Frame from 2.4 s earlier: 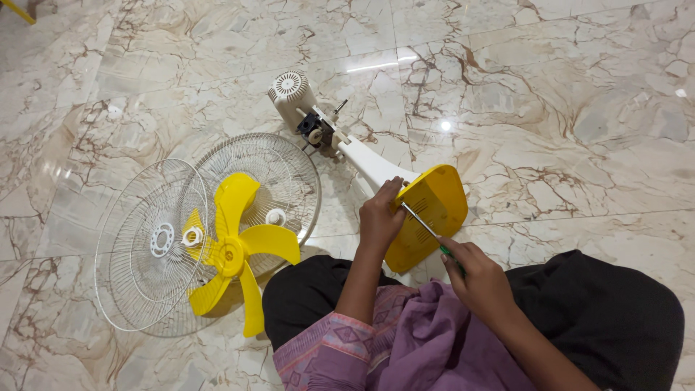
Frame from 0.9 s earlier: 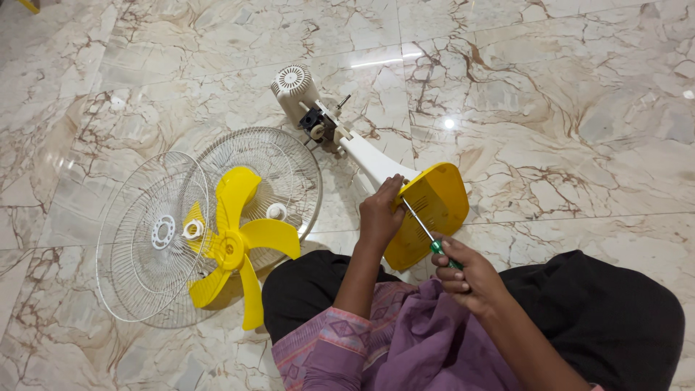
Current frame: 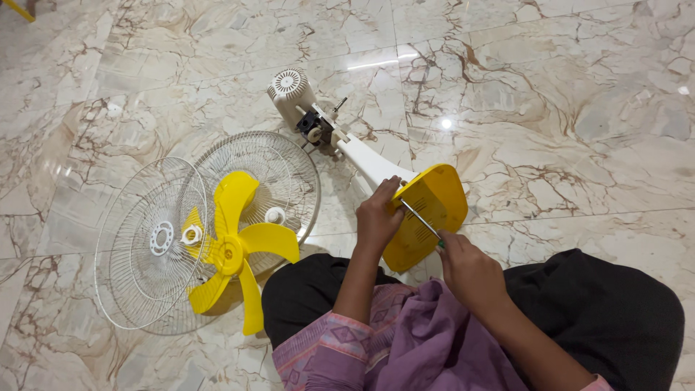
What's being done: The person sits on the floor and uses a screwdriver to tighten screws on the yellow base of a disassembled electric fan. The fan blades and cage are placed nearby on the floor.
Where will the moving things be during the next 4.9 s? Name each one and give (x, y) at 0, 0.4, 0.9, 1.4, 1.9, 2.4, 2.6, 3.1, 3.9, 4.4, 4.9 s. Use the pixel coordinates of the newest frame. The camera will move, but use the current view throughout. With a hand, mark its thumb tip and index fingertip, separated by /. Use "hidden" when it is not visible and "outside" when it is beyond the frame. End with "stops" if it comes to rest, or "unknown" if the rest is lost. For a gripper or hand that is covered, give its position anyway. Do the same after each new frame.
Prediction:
green-handled screwdriver: (439, 238) (431, 243) (443, 249) (466, 238) (448, 244) (440, 236) (440, 235) (439, 235) (436, 240) (437, 234) (443, 226)
left hand: (403, 208)/(399, 178) (399, 207)/(397, 177) (396, 214)/(375, 191) (372, 224)/(376, 203) (389, 221)/(381, 193) (401, 209)/(392, 181) stops
right hand: (441, 254)/(442, 235) (440, 240)/(423, 242) (449, 249)/(436, 250) (460, 248)/(459, 244) (455, 263)/(459, 238) (449, 254)/(450, 234) (448, 254)/(450, 235) (446, 253)/(448, 234) (452, 243)/(444, 245) (443, 250)/(455, 241) (449, 241)/(459, 234)

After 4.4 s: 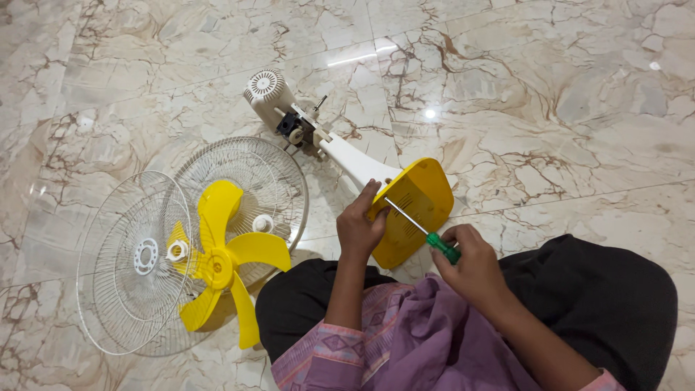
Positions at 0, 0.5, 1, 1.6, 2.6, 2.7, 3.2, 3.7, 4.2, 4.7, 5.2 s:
green-handled screwdriver: (429, 236) (435, 228) (432, 230) (432, 231) (427, 238) (426, 237) (412, 249) (433, 231) (424, 237) (417, 245) (434, 232)
right hand: (436, 251)/(448, 241) (441, 242)/(451, 235) (438, 243)/(448, 239) (440, 232)/(443, 244) (425, 250)/(435, 246) (428, 241)/(434, 241) (423, 243)/(406, 257) (441, 246)/(441, 227) (428, 245)/(428, 238) (423, 240)/(418, 247) (435, 243)/(442, 229)

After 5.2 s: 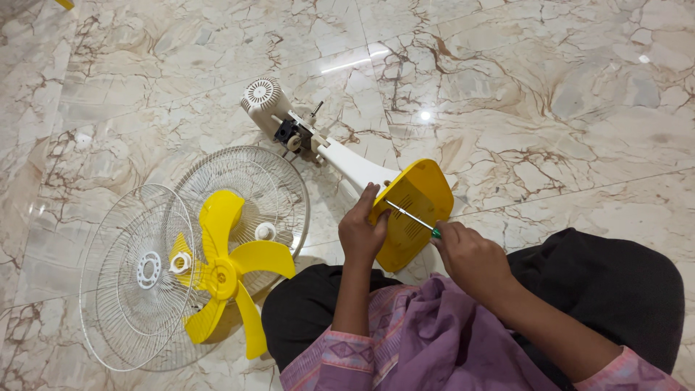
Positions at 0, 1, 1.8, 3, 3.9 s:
green-handled screwdriver: (434, 231) (436, 231) (430, 239) (494, 227) (486, 249)
right hand: (436, 243)/(442, 228) (436, 242)/(442, 227) (439, 231)/(436, 243) (505, 231)/(497, 223) (479, 210)/(482, 206)

